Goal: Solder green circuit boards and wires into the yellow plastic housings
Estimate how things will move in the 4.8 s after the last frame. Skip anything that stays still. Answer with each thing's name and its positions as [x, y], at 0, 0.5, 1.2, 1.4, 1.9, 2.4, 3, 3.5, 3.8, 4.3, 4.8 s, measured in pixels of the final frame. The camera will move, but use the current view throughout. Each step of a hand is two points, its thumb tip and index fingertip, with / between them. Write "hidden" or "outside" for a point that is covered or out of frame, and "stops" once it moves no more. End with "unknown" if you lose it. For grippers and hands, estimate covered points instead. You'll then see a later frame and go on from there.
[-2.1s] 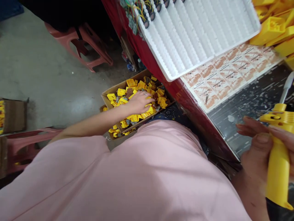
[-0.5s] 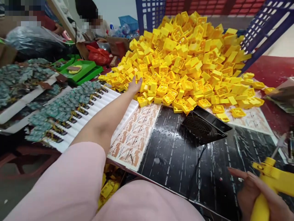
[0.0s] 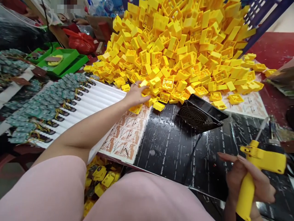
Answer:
yellow soldering iron: [254, 169] [244, 166] [183, 140] [166, 131] [183, 161] [184, 159] [194, 128] [190, 142] [188, 142] [183, 146] [169, 110]
yellow plastic housing: hidden [152, 131] [151, 154] [150, 157] [150, 153] [153, 162] stops
yellow plastic housing: hidden [167, 137] [167, 137] [164, 136] [164, 163] [167, 166] stops
yellow plastic housing: hidden [164, 119] [164, 119] [164, 119] [164, 119] [164, 119] [170, 125] [162, 139] [161, 135] [158, 146] [157, 146]
yellow plastic housing: hidden [171, 126] [171, 126] [171, 126] [171, 126] [171, 126] [182, 131] [180, 147] [177, 150] [171, 151] [171, 151]
yellow plastic housing: hidden hidden hidden hidden hidden hidden hidden [153, 122] [153, 122] [153, 122] [154, 116]
yellow plastic housing: hidden [153, 117] [155, 121] [155, 121] [155, 121] [155, 121] [155, 121] [155, 121] [155, 121] [155, 121] [162, 116]
left hand: [149, 96]/[147, 88] [154, 132]/[156, 123] [153, 158]/[155, 138] [146, 161]/[153, 142] [150, 158]/[147, 140] [152, 163]/[159, 146] [173, 132]/[172, 119] [164, 131]/[165, 129] [159, 131]/[164, 127] [150, 138]/[153, 137] [156, 118]/[155, 109]
right hand: [230, 157]/[234, 162] [222, 155]/[227, 156] [172, 152]/[169, 147] [162, 140]/[159, 137] [164, 172]/[168, 162] [168, 172]/[169, 166] [183, 136]/[178, 131] [178, 151]/[178, 145] [172, 154]/[177, 144] [171, 158]/[172, 147] [161, 120]/[160, 112]

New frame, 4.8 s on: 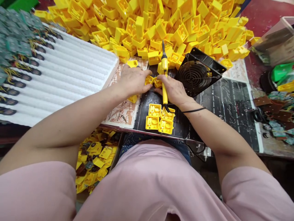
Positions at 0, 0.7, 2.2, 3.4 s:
yellow soldering iron: [164, 75] [184, 91] [149, 75] [149, 76]
yellow plastic housing: [149, 80] [160, 99] hidden hidden
yellow plastic housing: [158, 82] [173, 101] hidden hidden
yellow plastic housing: [132, 98] [132, 98] [132, 98] [123, 124]
left hand: [151, 84]/[148, 75] [152, 88]/[148, 89] [133, 99]/[130, 92] [135, 128]/[133, 107]
right hand: [156, 88]/[155, 80] [172, 104]/[171, 95] [138, 88]/[140, 82] [143, 93]/[139, 82]

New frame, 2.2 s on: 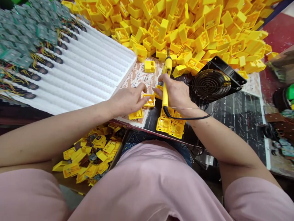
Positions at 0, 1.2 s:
yellow plastic housing: [136, 114] [142, 122]
left hand: [147, 98]/[143, 91] [146, 127]/[145, 106]
right hand: [154, 88]/[155, 82] [156, 93]/[154, 82]

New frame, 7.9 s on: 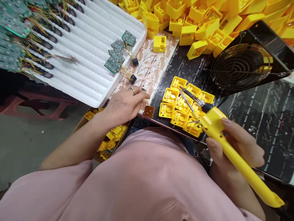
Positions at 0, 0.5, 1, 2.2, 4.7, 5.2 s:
yellow soldering iron: [227, 144] [223, 145] [245, 139] [220, 156] hidden [230, 136]
left hand: [143, 98]/[147, 98] [144, 104]/[145, 108] [156, 111]/[155, 114] [156, 109]/[157, 111] [161, 82]/[164, 85] [161, 95]/[159, 98]
right hand: [201, 136]/[229, 125] [197, 139]/[224, 120] [262, 144]/[242, 115] [194, 142]/[202, 147] unknown

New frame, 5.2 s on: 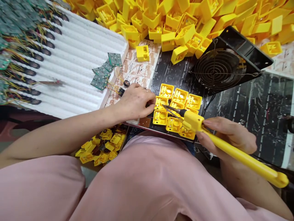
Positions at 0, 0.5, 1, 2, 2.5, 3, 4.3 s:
yellow soldering iron: [216, 140] [203, 142] [212, 142] [231, 142] [232, 135] [218, 131] [211, 133]
green circuit board with wires: [113, 57] [113, 57] [113, 57] [113, 57] [143, 103] [146, 97] [150, 99]
left hand: [151, 103]/[150, 106] [154, 103]/[151, 105] [153, 103]/[151, 104] [132, 98]/[137, 99] [142, 94]/[141, 94] [152, 98]/[151, 101] [154, 95]/[153, 98]
right hand: [195, 130]/[202, 123] [184, 131]/[190, 137] unknown

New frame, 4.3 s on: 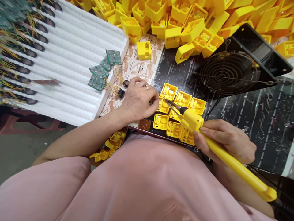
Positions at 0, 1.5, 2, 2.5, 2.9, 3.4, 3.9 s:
yellow soldering iron: [214, 144] hidden [231, 129] [216, 123] [206, 122] [213, 125] [220, 126]
green circuit board with wires: [113, 57] hidden hidden [128, 72] hidden hidden hidden
left hand: [155, 97]/[154, 99] [132, 64]/[125, 71] [156, 85]/[158, 86] [159, 85]/[159, 87] stops

